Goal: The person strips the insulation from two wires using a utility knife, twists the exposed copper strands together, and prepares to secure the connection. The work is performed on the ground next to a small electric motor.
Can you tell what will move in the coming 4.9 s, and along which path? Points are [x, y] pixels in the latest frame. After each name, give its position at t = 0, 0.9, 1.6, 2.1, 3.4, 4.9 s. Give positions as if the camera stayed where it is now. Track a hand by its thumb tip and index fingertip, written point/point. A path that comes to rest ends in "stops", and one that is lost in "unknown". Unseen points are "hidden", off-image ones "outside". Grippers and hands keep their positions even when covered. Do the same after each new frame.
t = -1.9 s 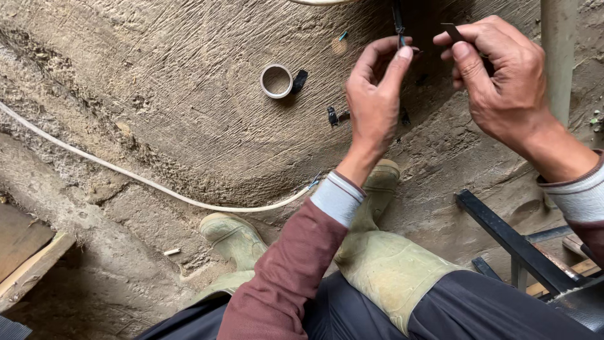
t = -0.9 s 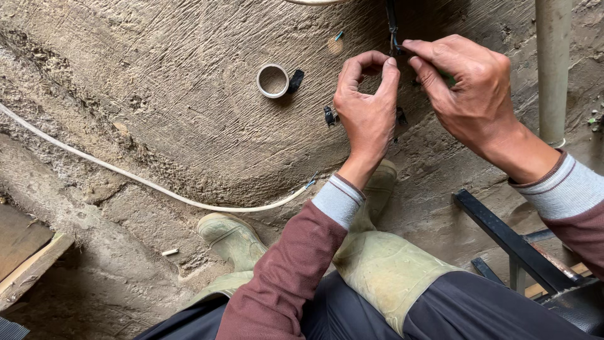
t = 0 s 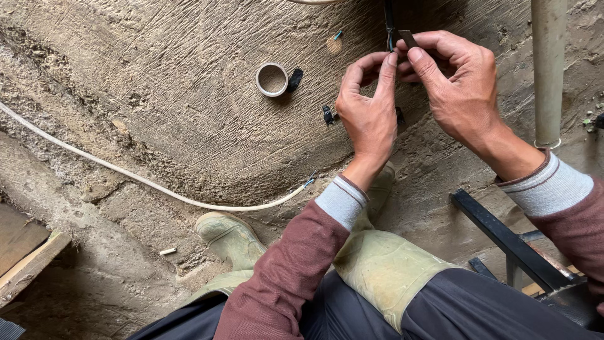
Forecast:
green-handled utility knife: [415, 49] [427, 74] [415, 80] [405, 71] [415, 71] [428, 58]
left hand: [392, 60]/[388, 57] [390, 61]/[385, 59] [387, 62]/[380, 61] [378, 64]/[370, 61] [389, 61]/[381, 59] [387, 57]/[380, 48]
right hand: [411, 50]/[401, 42] [411, 66]/[411, 53] [398, 70]/[403, 57] [393, 62]/[395, 56] [395, 63]/[401, 51] [397, 55]/[403, 58]

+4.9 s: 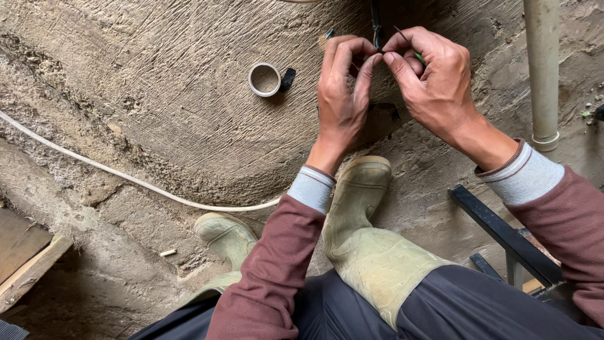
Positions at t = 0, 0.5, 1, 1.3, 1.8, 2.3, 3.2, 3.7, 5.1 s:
green-handled utility knife: [417, 55] [407, 63] [398, 67] [408, 62] [407, 61] [404, 61] [445, 33] [422, 56] [418, 63]
black cable with blue and brown wires: [377, 25] [366, 27] [364, 30] [365, 28] [367, 27] [362, 27] [369, 32] [372, 28] [373, 27]
left hand: [377, 55]/[369, 47] [364, 60]/[355, 58] [372, 84]/[369, 82] [356, 76]/[345, 71] [363, 66]/[352, 56] [363, 71]/[352, 58] [373, 95]/[367, 95] [367, 65]/[372, 60] [377, 67]/[376, 62]
right hand: [387, 53]/[392, 55] [372, 63]/[371, 63] [373, 66]/[367, 66] [373, 65]/[371, 62] [371, 67]/[369, 63] [367, 66]/[366, 60] [401, 30]/[399, 32] [383, 66]/[384, 57] [379, 64]/[380, 57]

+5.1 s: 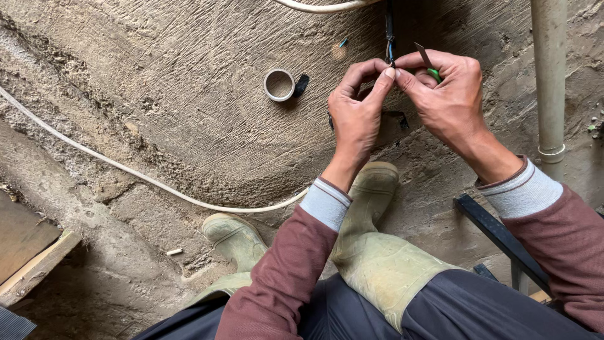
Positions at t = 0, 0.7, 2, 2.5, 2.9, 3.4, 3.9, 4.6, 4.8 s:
green-handled utility knife: [432, 71] [435, 65] [441, 58] [428, 55] [436, 75] [416, 68] [413, 68] [464, 78] [451, 63]
left hand: [391, 73]/[390, 68] [384, 66]/[388, 59] [397, 66]/[394, 54] [394, 70]/[391, 49] [396, 71]/[392, 50] [395, 70]/[392, 50] [395, 71]/[391, 50] [397, 69]/[395, 45] [399, 71]/[396, 47]
right hand: [393, 71]/[394, 64] [401, 63]/[408, 58] [419, 58]/[415, 59] [425, 55]/[422, 51] [413, 64]/[414, 64] [408, 66]/[417, 71] [408, 68]/[419, 73] [438, 67]/[440, 69] [430, 58]/[429, 58]

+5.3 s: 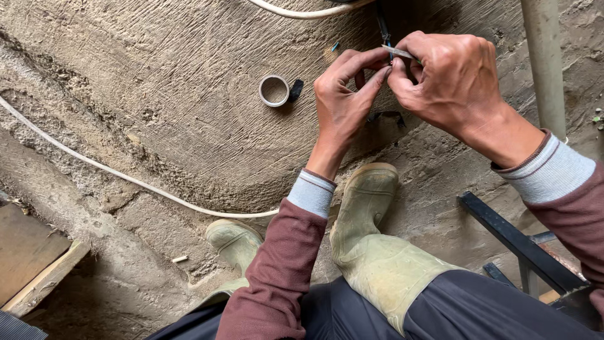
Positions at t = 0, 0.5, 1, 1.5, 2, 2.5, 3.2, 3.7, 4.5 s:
green-handled utility knife: [412, 58] [418, 53] [424, 42] [421, 46] [444, 60] [427, 64] [383, 130] [441, 101] [435, 79]
black cable with blue and brown wires: [385, 33] [386, 30] [391, 34] [386, 33] [388, 29] [387, 32] [373, 32] [382, 35] [384, 39]
left hand: [387, 68]/[387, 48] [387, 70]/[388, 49] [391, 74]/[392, 51] [384, 57]/[387, 53] [389, 53]/[391, 48] [383, 52]/[390, 48] [358, 43]/[369, 47] [368, 56]/[385, 52] [381, 73]/[384, 57]
right hand: [396, 58]/[407, 62] [400, 52]/[408, 63] [401, 60]/[407, 65] [394, 61]/[408, 66] [420, 57]/[411, 61] [390, 63]/[401, 61] [382, 131]/[381, 125] [406, 103]/[407, 95] [396, 69]/[399, 68]

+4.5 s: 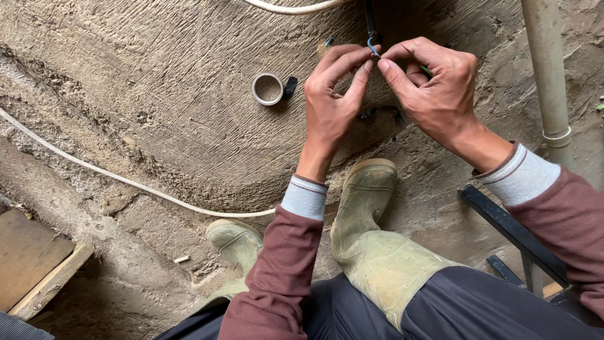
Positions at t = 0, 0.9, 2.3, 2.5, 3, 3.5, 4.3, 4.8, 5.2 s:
green-handled utility knife: [426, 70] [422, 64] [420, 65] [421, 65] [420, 56] [423, 63] [426, 65] [436, 61] [421, 69]
left hand: [370, 67]/[372, 49] [380, 62]/[374, 53] [385, 63]/[375, 66] [377, 63]/[374, 75] [372, 66]/[385, 75] [376, 70]/[378, 78] [381, 69]/[387, 75] [395, 91]/[408, 103] [354, 61]/[371, 64]
right hand: [385, 62]/[388, 60] [385, 59]/[389, 65] [390, 60]/[396, 67] [390, 60]/[397, 67] [395, 54]/[395, 64] [390, 64]/[388, 54] [390, 57]/[394, 59] [407, 67]/[406, 63] [386, 65]/[383, 74]

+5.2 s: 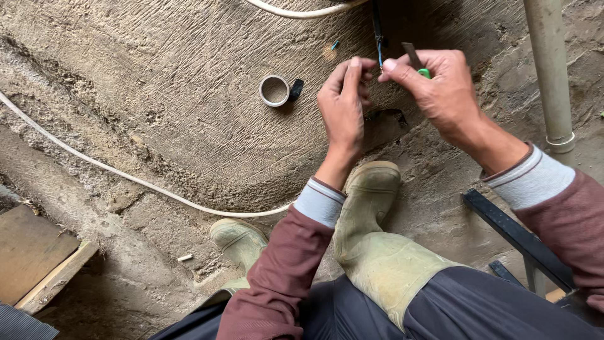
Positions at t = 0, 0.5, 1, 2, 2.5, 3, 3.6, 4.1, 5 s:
green-handled utility knife: [422, 71] [399, 79] [421, 69] [467, 69] [435, 66] [464, 80] [431, 59] [418, 86] [459, 72]
black cable with blue and brown wires: [378, 36] [377, 33] [376, 32] [392, 30] [387, 32] [393, 31] [389, 31] [394, 27] [385, 37]
left hand: [355, 63]/[372, 66] [380, 55]/[389, 56] [378, 59]/[389, 57] [394, 56]/[405, 53] [389, 56]/[399, 54] [397, 56]/[407, 54] [391, 54]/[401, 52] [401, 51]/[408, 49] [390, 77]/[398, 67]
right hand: [387, 67]/[384, 75] [382, 74]/[397, 75] [396, 62]/[392, 73] [437, 63]/[429, 84] [406, 64]/[403, 74] [430, 71]/[428, 68] [412, 57]/[403, 78] [420, 58]/[436, 67] [421, 70]/[420, 69]

